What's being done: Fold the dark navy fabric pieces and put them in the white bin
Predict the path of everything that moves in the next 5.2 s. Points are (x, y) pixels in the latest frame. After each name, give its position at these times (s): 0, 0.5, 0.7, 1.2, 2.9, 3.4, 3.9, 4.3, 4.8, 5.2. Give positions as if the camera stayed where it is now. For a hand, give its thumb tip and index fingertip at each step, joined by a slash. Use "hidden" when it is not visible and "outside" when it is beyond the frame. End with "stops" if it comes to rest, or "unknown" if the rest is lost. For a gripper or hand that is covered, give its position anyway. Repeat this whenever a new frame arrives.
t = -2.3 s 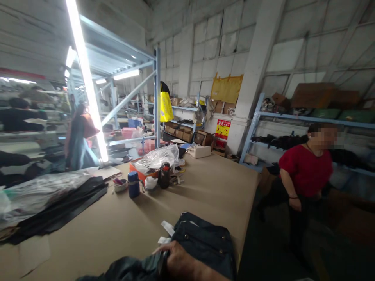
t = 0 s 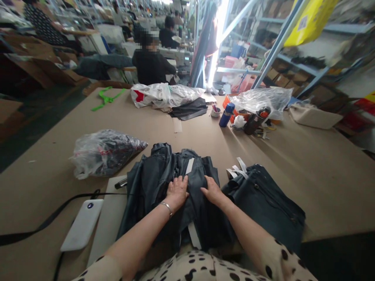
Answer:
dark navy fabric piece: (198, 199) (198, 192) (198, 184) (222, 207) (207, 226) hidden (268, 222) (260, 217) (302, 211) (302, 211)
dark navy fabric piece: hidden hidden hidden hidden hidden hidden hidden (198, 195) (202, 199) (214, 175)
left hand: (186, 193)/(188, 178) (195, 175)/(196, 174) (196, 165)/(196, 163) (211, 178)/(213, 174) (190, 169)/(191, 168) (191, 164)/(194, 168) (207, 165)/(207, 159) (188, 184)/(187, 179) (201, 178)/(200, 182) (207, 182)/(206, 179)
right hand: (203, 188)/(203, 178) (196, 207)/(200, 188) (200, 206)/(204, 185) (218, 171)/(214, 171) (218, 195)/(216, 196) (233, 187)/(236, 192) (263, 171)/(262, 177) (261, 189)/(259, 185) (206, 176)/(200, 174) (234, 160)/(239, 161)

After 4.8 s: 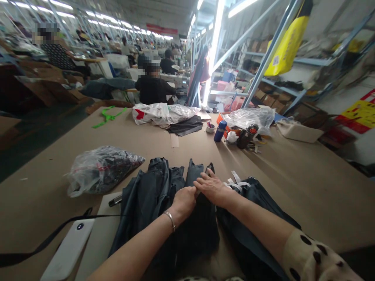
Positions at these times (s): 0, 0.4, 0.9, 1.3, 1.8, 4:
dark navy fabric piece: (198, 215) (208, 189) (211, 200) (213, 212) (195, 217) (270, 215)
dark navy fabric piece: hidden hidden (187, 185) hidden hidden (200, 184)
left hand: (197, 192)/(196, 196) (201, 194)/(201, 192) (211, 200)/(213, 199) (221, 265)/(228, 254) (182, 185)/(181, 188) (196, 173)/(193, 171)
right hand: (202, 190)/(197, 188) (225, 173)/(230, 174) (208, 209)/(207, 204) (226, 182)/(217, 182) (207, 204)/(212, 208) unknown

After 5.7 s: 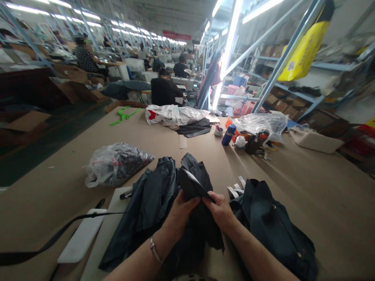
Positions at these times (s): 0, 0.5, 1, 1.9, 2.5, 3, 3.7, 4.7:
dark navy fabric piece: (199, 195) (206, 219) (195, 218) (223, 227) (265, 254) stops
dark navy fabric piece: hidden hidden hidden hidden (190, 223) (206, 200) (233, 212) (215, 222)
left hand: (200, 199)/(198, 192) (208, 257)/(224, 233) (191, 187)/(190, 189) (203, 173)/(204, 169) (180, 221)/(184, 211) (188, 204)/(188, 206) (195, 206)/(193, 209) (191, 211)/(200, 214)
right hand: (204, 197)/(200, 200) (217, 196)/(213, 190) (216, 227)/(223, 236) (261, 190)/(252, 187) (204, 214)/(204, 208) (219, 187)/(212, 185) (249, 189)/(245, 193) (211, 195)/(209, 193)

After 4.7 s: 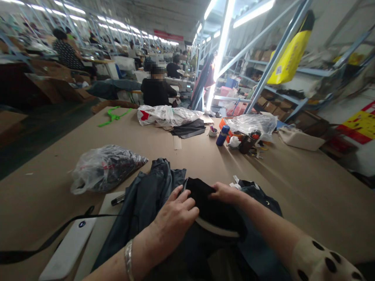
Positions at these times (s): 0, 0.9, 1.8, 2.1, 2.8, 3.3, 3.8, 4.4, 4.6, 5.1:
dark navy fabric piece: (214, 222) (197, 225) (204, 237) (203, 204) (201, 198) (199, 229) (263, 224) stops
dark navy fabric piece: hidden hidden hidden hidden hidden hidden (177, 203) (182, 202) (187, 206) (199, 208)
left hand: (190, 213)/(199, 215) (192, 207)/(187, 210) (178, 198)/(179, 195) (176, 187)/(179, 192) (180, 176)/(183, 181) (203, 195)/(199, 197) (173, 208)/(175, 210) (181, 219)/(185, 216) (182, 220)/(187, 216) (188, 224)/(184, 232)
right hand: (209, 195)/(207, 193) (199, 213)/(197, 204) unknown

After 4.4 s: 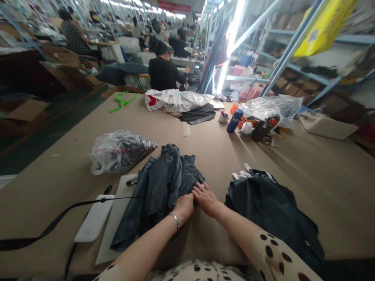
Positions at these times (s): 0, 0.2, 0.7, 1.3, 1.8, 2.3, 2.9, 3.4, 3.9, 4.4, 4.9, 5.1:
dark navy fabric piece: (190, 186) (196, 191) (209, 193) (207, 199) (247, 234) (217, 225) (232, 212) (289, 214) stops
dark navy fabric piece: hidden hidden hidden hidden hidden hidden hidden (185, 184) (192, 185) (199, 183) (206, 193) (212, 198)
left hand: (190, 202)/(194, 199) (191, 203)/(196, 200) (197, 208)/(193, 214) (217, 238)/(226, 220) (183, 193)/(186, 188) (186, 170)/(188, 175) (221, 173)/(223, 169) (195, 196)/(193, 189) (198, 190)/(199, 192) (193, 182)/(195, 181) (211, 188)/(212, 185) (214, 211)/(219, 194)
right hand: (198, 200)/(192, 194) (197, 197)/(196, 196) (229, 182)/(225, 184) (218, 195)/(211, 192) unknown

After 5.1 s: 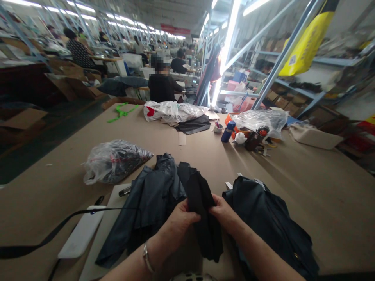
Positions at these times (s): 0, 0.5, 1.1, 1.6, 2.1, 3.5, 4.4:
dark navy fabric piece: (202, 207) (210, 221) (201, 211) (201, 222) (256, 218) stops
dark navy fabric piece: hidden hidden hidden hidden (147, 204) (186, 187) (190, 228)
left hand: (202, 220)/(208, 203) (175, 208)/(182, 199) (179, 172)/(181, 179) (201, 187)/(199, 186) (165, 201)/(161, 183) (197, 192)/(197, 196) (198, 201)/(196, 209)
right hand: (208, 211)/(201, 203) (222, 205)/(204, 217) (219, 195)/(215, 198) (214, 183)/(213, 187) (289, 203)/(289, 200) (198, 203)/(201, 198) (203, 196)/(197, 196)

